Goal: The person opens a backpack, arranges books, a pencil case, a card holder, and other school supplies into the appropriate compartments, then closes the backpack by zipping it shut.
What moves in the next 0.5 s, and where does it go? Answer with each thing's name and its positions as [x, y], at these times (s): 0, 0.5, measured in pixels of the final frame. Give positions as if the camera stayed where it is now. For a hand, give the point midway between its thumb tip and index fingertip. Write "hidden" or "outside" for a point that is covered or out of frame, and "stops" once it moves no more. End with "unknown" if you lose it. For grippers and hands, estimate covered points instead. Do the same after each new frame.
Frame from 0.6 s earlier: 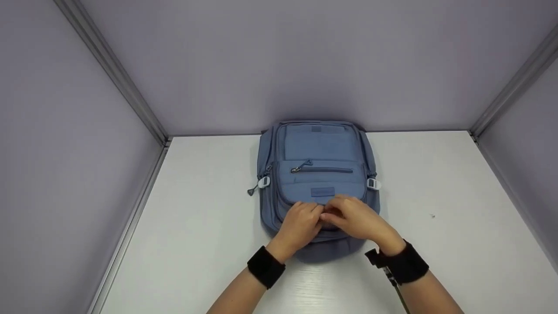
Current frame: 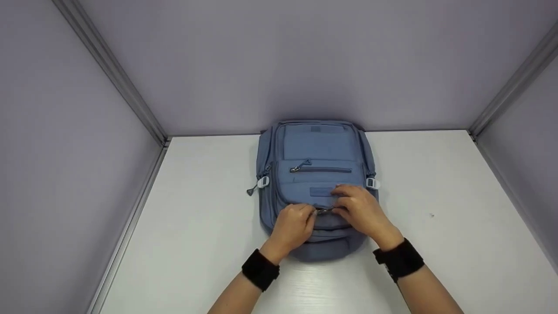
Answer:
left hand: [316, 211] [286, 205]

